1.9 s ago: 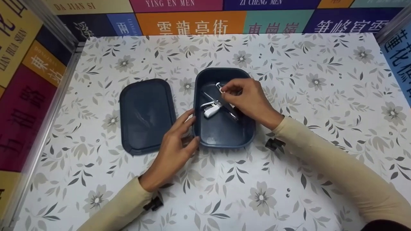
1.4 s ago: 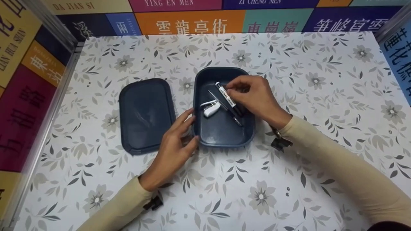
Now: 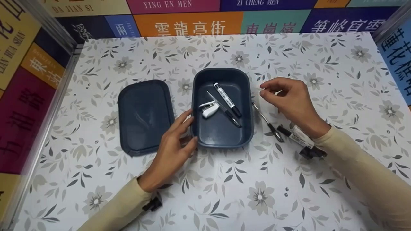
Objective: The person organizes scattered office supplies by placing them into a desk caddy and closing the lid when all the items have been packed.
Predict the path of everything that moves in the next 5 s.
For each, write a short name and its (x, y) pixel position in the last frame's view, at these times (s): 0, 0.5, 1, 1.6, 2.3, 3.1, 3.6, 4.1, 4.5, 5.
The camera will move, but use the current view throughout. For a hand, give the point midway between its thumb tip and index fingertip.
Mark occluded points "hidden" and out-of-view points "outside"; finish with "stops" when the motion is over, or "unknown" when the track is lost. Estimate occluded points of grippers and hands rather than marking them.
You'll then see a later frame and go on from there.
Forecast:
right hand: (264, 87) (272, 88) (280, 92) (292, 97) (302, 106) (302, 118) (305, 123) (303, 125) (304, 125) (304, 121)

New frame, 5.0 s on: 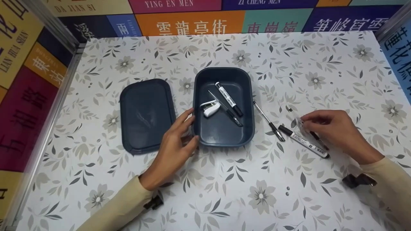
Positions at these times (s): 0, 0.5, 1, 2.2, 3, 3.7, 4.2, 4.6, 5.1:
clear pen with black grip: (308, 129) (305, 121) (296, 114) (257, 106) (238, 102) (225, 110) (220, 118) stops
right hand: (305, 120) (305, 110) (296, 103) (257, 94) (238, 92) (227, 101) (226, 102) (235, 100) (251, 99)

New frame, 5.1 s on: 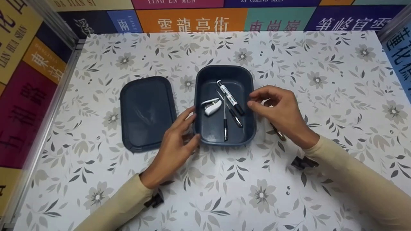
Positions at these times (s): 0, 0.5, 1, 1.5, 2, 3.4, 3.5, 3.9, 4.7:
right hand: (253, 98) (267, 100) (278, 102) (286, 105) (292, 110) (302, 126) (303, 127) (303, 130) (300, 135)

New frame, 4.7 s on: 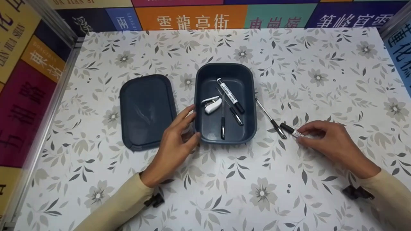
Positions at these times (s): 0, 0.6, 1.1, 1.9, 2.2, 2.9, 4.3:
white marker with black cap: (305, 139) (304, 136) (301, 131) (292, 123) (287, 120) (270, 115) (242, 106)
right hand: (301, 133) (300, 130) (298, 125) (290, 116) (284, 113) (268, 107) (241, 99)

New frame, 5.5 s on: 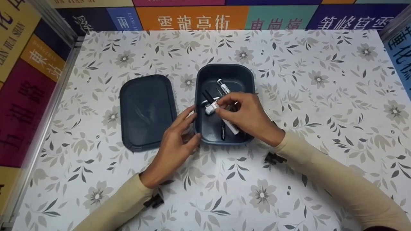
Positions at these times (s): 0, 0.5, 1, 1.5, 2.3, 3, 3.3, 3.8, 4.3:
white marker with black cap: (221, 112) (224, 126) stops
right hand: (220, 106) (225, 102) (238, 101) (252, 98) (269, 100) (277, 106) (277, 109) (277, 111) (274, 113)

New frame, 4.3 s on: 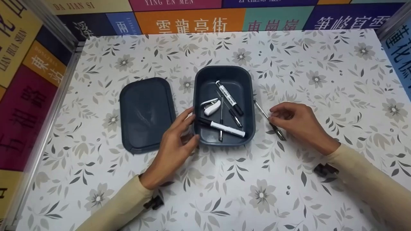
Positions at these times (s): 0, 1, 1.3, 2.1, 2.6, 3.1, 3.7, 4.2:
clear pen with black grip: (269, 120) (269, 119) (269, 119) (269, 116) (270, 109) (267, 105) (258, 100) (248, 99)
right hand: (272, 113) (269, 114) (270, 115) (270, 110) (272, 103) (269, 99) (259, 94) (249, 93)

